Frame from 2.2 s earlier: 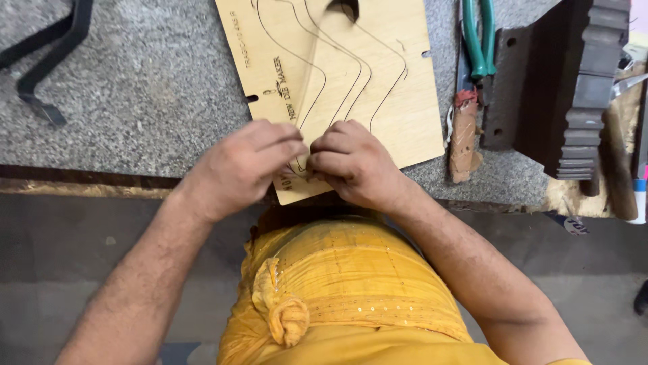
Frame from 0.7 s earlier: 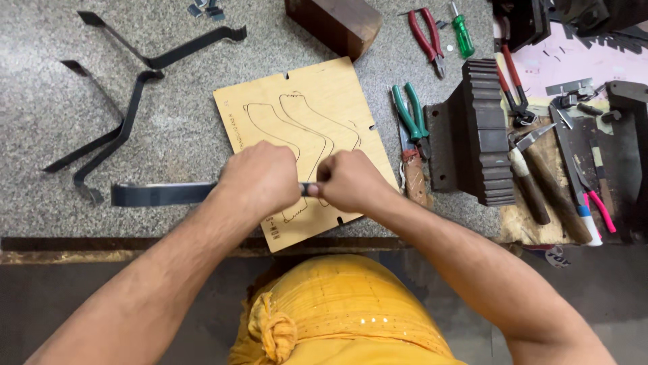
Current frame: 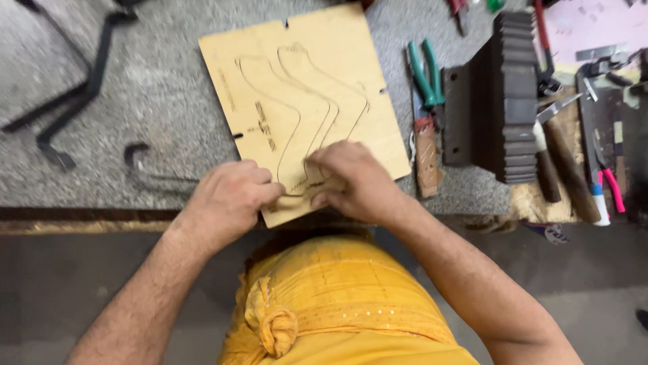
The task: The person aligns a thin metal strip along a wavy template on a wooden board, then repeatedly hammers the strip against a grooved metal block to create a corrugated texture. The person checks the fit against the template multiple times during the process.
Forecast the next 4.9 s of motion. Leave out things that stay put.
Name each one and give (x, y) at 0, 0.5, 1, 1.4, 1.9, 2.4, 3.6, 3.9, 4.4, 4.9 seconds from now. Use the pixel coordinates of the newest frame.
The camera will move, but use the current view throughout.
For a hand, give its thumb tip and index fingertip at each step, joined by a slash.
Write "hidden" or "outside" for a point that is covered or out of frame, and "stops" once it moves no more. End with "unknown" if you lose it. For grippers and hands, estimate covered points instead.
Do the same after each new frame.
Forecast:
thin metal strip with corrugated end: (192, 180) (177, 188) (178, 196) (178, 202) (180, 196) (180, 196) (177, 191) (180, 146) (367, 112) (488, 124)
left hand: (264, 197)/(275, 194) (269, 196)/(277, 189) (270, 196)/(276, 188) (270, 197)/(276, 189) (268, 197)/(275, 186) (269, 194)/(274, 187) (270, 194)/(276, 186) (288, 189)/(291, 180) (391, 192)/(383, 177) (489, 187)/(484, 181)
right hand: (316, 199)/(315, 165) (339, 169)/(346, 154) (341, 166)/(347, 154) (327, 170)/(329, 157) (306, 175)/(303, 168) (307, 175)/(303, 169) (300, 181)/(301, 168) (322, 183)/(324, 178) (428, 218)/(434, 221) (522, 226)/(534, 220)

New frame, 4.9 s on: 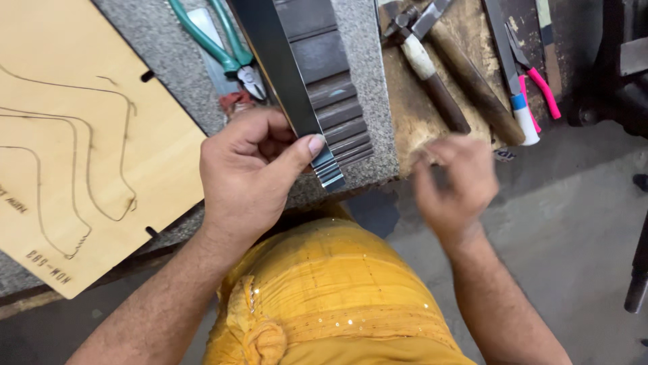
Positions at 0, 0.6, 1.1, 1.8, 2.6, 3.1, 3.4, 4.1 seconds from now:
thin metal strip with corrugated end: (271, 51) (317, 55) (346, 57) (374, 70) (392, 91) (395, 90) (388, 84) (384, 86)
large cross-peen hammer with wooden handle: (466, 71) (466, 71) (472, 61) (551, 152) (476, 248) (494, 277) (455, 247) (447, 230)
left hand: (314, 142)/(307, 135) (331, 120)/(322, 108) (351, 117)/(345, 101) (366, 117)/(357, 113) (381, 114)/(378, 112) (380, 111)/(370, 111) (381, 111)/(366, 113) (372, 115)/(356, 118)
right hand: (419, 156)/(425, 147) (461, 110)/(477, 91) (477, 103)/(501, 88) (486, 250)/(500, 216) (425, 313)/(468, 288) (422, 307)/(450, 281) (425, 316)/(470, 291) (422, 302)/(459, 268)

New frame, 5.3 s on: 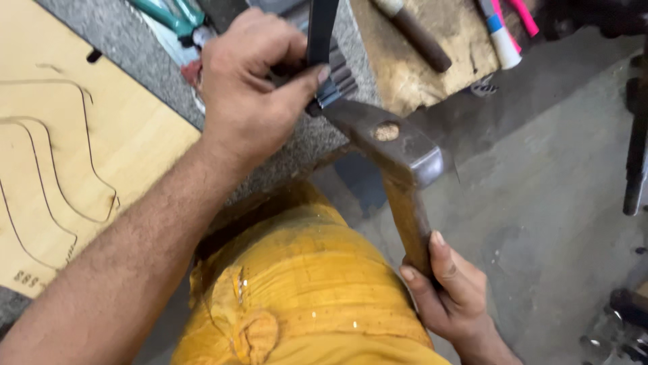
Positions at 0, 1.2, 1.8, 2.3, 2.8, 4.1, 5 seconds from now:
thin metal strip with corrugated end: (321, 32) outside outside outside outside outside outside
large cross-peen hammer with wooden handle: (405, 198) (467, 86) (379, 10) stops
left hand: (316, 70)/(296, 77) (244, 89)/(222, 93) outside (27, 275)/(40, 266) (30, 268)/(35, 253) (40, 255)/(48, 245) (50, 251)/(56, 242)
right hand: (410, 274)/(442, 236) (452, 176)/(487, 131) (330, 119)/(324, 99) (95, 245)/(78, 235) (118, 200)/(106, 188) (89, 210)/(80, 204) (90, 208)/(80, 202)

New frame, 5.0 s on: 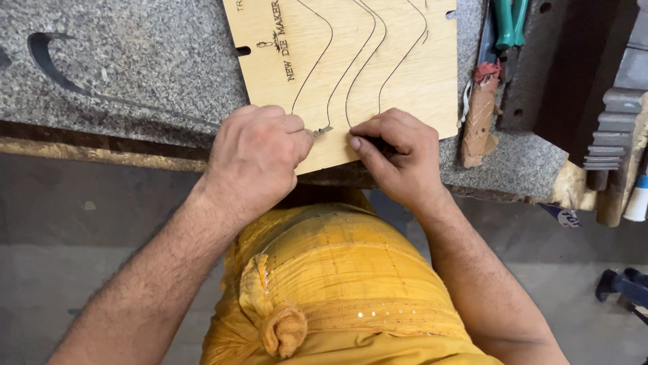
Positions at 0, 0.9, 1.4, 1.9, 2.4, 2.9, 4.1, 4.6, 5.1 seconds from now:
thin metal strip with corrugated end: (167, 114) (208, 154) (497, 217) (523, 192) (525, 207) (529, 206) (520, 220) stops
large cross-peen hammer with wooden handle: (626, 167) (626, 167) (626, 167) (626, 167) (626, 167) (621, 136) (564, 286) (556, 263) (551, 260)
left hand: (294, 149)/(304, 146) (354, 182)/(350, 175) (492, 235)/(484, 214) (530, 201)/(523, 184) (539, 189)/(530, 173) (541, 188)/(532, 179) (534, 197)/(516, 201) (524, 196)/(510, 199) (528, 195)/(512, 200)
right hand: (354, 139)/(357, 131) (384, 168)/(393, 136) (551, 212)/(564, 200) (565, 200)/(588, 191) (567, 189)/(587, 178) (562, 178)/(578, 172) (494, 343)/(485, 336) (489, 339)/(521, 326) (496, 339)/(529, 325)

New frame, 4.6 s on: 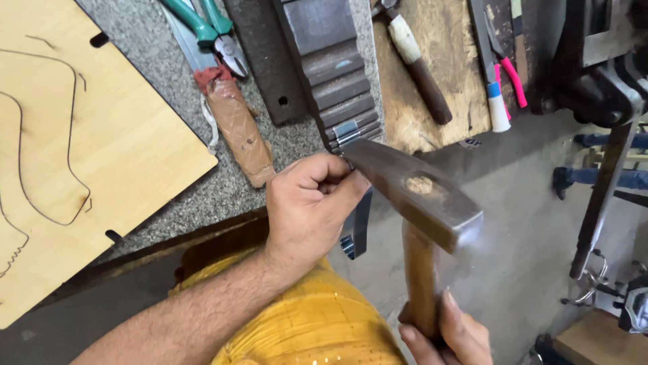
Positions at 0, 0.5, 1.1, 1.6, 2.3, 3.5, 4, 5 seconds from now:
thin metal strip with corrugated end: (362, 208) (368, 206) (374, 205) (384, 212) hidden outside outside outside
large cross-peen hammer with wooden handle: (421, 243) (425, 236) (513, 287) (449, 234) (478, 86) (470, 106) stops
left hand: (365, 177)/(356, 184) (369, 174)/(360, 184) (371, 173)/(363, 184) (383, 174)/(378, 181) unknown
right hand: (410, 330)/(436, 308) (423, 325)/(450, 300) (424, 327)/(441, 304) (436, 318)/(484, 286) (483, 144)/(510, 116) (68, 205)/(46, 201) (80, 198)/(51, 199) (79, 228)/(51, 213)

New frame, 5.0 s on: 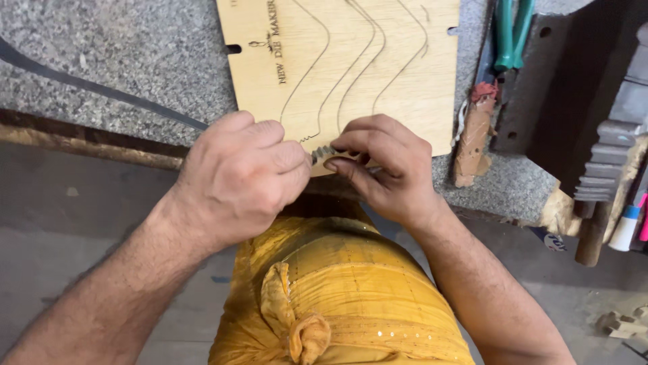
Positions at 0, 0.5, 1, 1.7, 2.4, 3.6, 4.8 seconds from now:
thin metal strip with corrugated end: (137, 101) (345, 76) (526, 86) (606, 131) (598, 140) (621, 173) (625, 170)
large cross-peen hammer with wooden handle: (603, 208) (603, 208) (603, 208) (603, 208) (623, 188) (621, 316) outside
left hand: (300, 170)/(293, 172) (395, 211)/(390, 187) (504, 184)/(495, 180) (577, 184)/(566, 179) (569, 182)/(565, 177) (588, 194)/(597, 188) (585, 190)/(591, 189)
right hand: (333, 162)/(340, 143) (434, 201)/(445, 211) (510, 242)/(525, 244) (547, 206)/(570, 203) (567, 216)/(565, 229) (526, 361)/(566, 342) outside/(614, 354)

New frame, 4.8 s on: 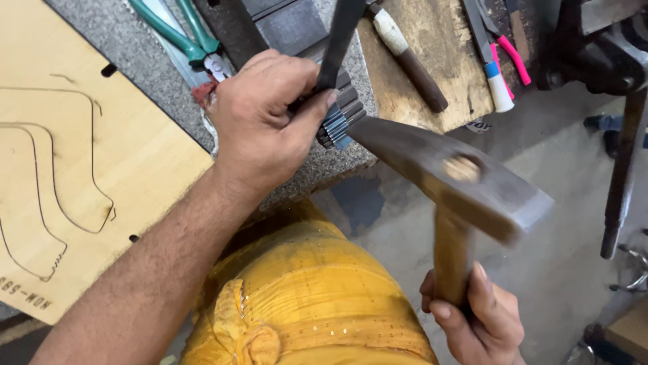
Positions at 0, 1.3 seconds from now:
thin metal strip with corrugated end: (338, 43) outside
large cross-peen hammer with wooden handle: (454, 228) (270, 172)
left hand: (327, 90)/(315, 89) (22, 264)/(12, 252)
right hand: (431, 295)/(472, 252) (194, 236)/(172, 226)

